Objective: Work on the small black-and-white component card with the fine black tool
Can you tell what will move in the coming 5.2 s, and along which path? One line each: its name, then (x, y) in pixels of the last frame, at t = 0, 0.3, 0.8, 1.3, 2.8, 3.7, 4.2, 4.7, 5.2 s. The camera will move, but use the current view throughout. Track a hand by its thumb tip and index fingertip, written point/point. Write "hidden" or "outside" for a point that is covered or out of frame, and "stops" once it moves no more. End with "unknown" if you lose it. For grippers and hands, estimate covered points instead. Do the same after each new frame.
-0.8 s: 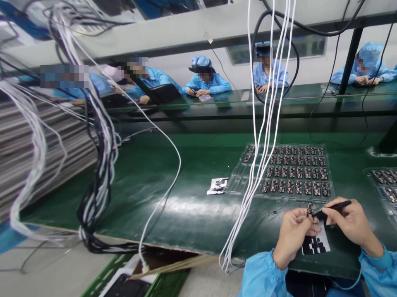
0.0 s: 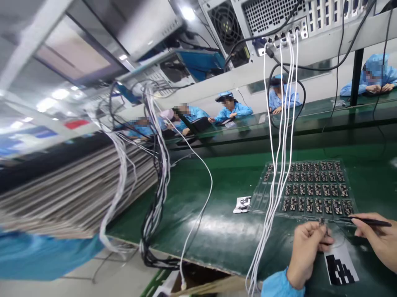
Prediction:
black tweezers: (367, 221) (365, 222) (365, 223) (363, 223) (359, 236) (359, 234) (361, 233) stops
small circuit board: (323, 224) (278, 198) (279, 205) stops
white card with black stickers: (341, 266) (341, 266) (341, 266) (340, 261) (339, 257) (342, 257) (341, 256) (343, 257) (349, 261)
left hand: (326, 225)/(326, 231) (280, 199)/(276, 197) (279, 207)/(278, 203) (343, 287)/(349, 282) (347, 285)/(349, 271) (344, 273)/(346, 270) (342, 275)/(348, 265) (339, 257)/(348, 264) (344, 258)/(350, 263)
right hand: (355, 221)/(352, 219) (355, 222)/(352, 222) (355, 223)/(353, 225) (354, 223)/(354, 225) (350, 236)/(355, 239) (348, 233)/(357, 238) (349, 232)/(359, 236) (356, 227)/(362, 234) (355, 230)/(360, 235)

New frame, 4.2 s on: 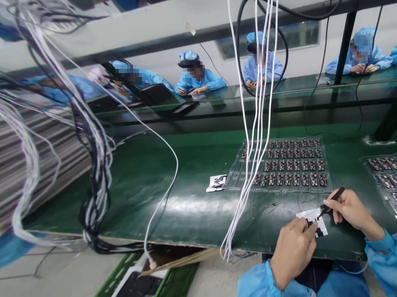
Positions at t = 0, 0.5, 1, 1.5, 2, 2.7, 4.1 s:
tiny black sticker: hidden (316, 218) (317, 217) (310, 209) (312, 211) (311, 209) (310, 208)
left hand: (312, 237)/(318, 229) (311, 224)/(318, 228) (315, 224)/(320, 227) (313, 211)/(311, 224) (316, 212)/(314, 226) (314, 212)/(314, 222) (313, 211)/(314, 220)
right hand: (322, 202)/(329, 205) (329, 197)/(332, 203) stops

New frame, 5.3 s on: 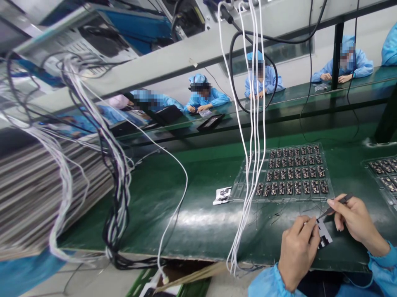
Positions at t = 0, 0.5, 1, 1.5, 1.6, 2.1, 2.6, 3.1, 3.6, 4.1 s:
left hand: (315, 229)/(319, 219) (315, 229)/(320, 221) (313, 224)/(313, 230) (316, 225)/(317, 231) (316, 226)/(317, 231) (315, 224)/(317, 228) (315, 222)/(316, 225) (312, 220)/(313, 221) (312, 225)/(314, 230) (313, 225)/(314, 231)
right hand: (329, 201)/(333, 206) (329, 200)/(333, 208) (326, 209)/(325, 210) (325, 210)/(326, 215) (325, 209)/(328, 214) (325, 208)/(327, 213) (328, 203)/(331, 208) (327, 208)/(327, 212) stops

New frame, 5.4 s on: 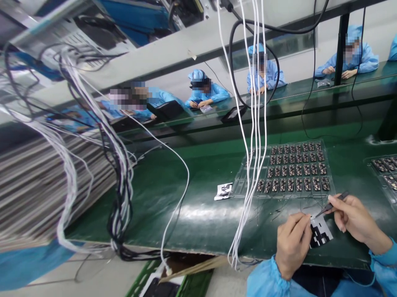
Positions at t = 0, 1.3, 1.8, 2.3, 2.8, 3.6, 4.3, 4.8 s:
left hand: (305, 225)/(313, 216) (310, 226)/(316, 217) (310, 222)/(317, 214) (317, 219)/(319, 229) (316, 221)/(316, 229) (317, 223)/(320, 231) (316, 230)/(319, 223) (317, 228)/(319, 233)

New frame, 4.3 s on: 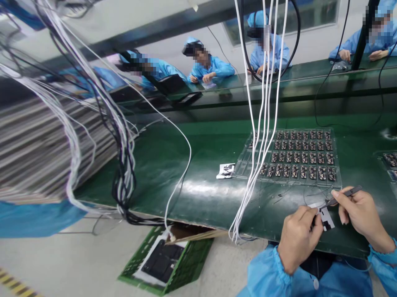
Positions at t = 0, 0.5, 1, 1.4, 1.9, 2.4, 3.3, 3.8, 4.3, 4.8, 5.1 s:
black tweezers: (340, 198) (341, 198) (339, 198) (338, 199) (339, 198) (341, 198) (336, 209) (336, 205) (331, 205) (329, 206) (328, 207)
left hand: (319, 219)/(322, 212) (319, 216)/(321, 222) (317, 208)/(317, 218) (318, 208)/(318, 219) (317, 209)/(318, 219) (318, 208)/(317, 218) (322, 216)/(321, 222) (318, 220)/(324, 211) (318, 218)/(321, 217) (315, 216)/(320, 221) (312, 213)/(319, 219)
right hand: (332, 192)/(337, 201) (332, 194)/(337, 201) (333, 196)/(333, 198) (333, 196)/(333, 200) (333, 195)/(333, 201) (335, 195)/(335, 201) (322, 211)/(326, 224) (321, 209)/(326, 218) (318, 209)/(323, 219) (316, 210)/(319, 219) (315, 210)/(318, 219)

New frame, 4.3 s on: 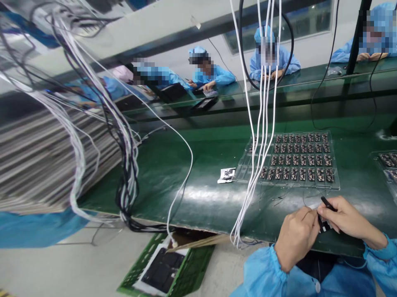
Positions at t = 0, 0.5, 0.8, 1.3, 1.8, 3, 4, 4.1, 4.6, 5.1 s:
black tweezers: (329, 205) (327, 207) (327, 207) (325, 209) (327, 206) (321, 205) (350, 198) (353, 196) (345, 197) (332, 198)
tiny black sticker: hidden hidden hidden hidden hidden hidden (304, 201) (304, 199) (310, 204) (311, 207)
left hand: (317, 219)/(321, 218) (314, 217)/(320, 222) (311, 214)/(318, 220) (310, 214)/(315, 220) (311, 209)/(311, 217) (304, 202)/(299, 194) (303, 201)/(297, 193) (303, 200)/(298, 192) (309, 205)/(302, 194) (310, 207)/(304, 194)
right hand: (317, 210)/(322, 219) (315, 210)/(319, 220) (314, 211)/(318, 219) (314, 213)/(317, 222) (314, 209)/(316, 217) (325, 214)/(304, 199) (345, 189)/(347, 208) (343, 194)/(346, 208) (334, 200)/(332, 195) (321, 201)/(322, 199)

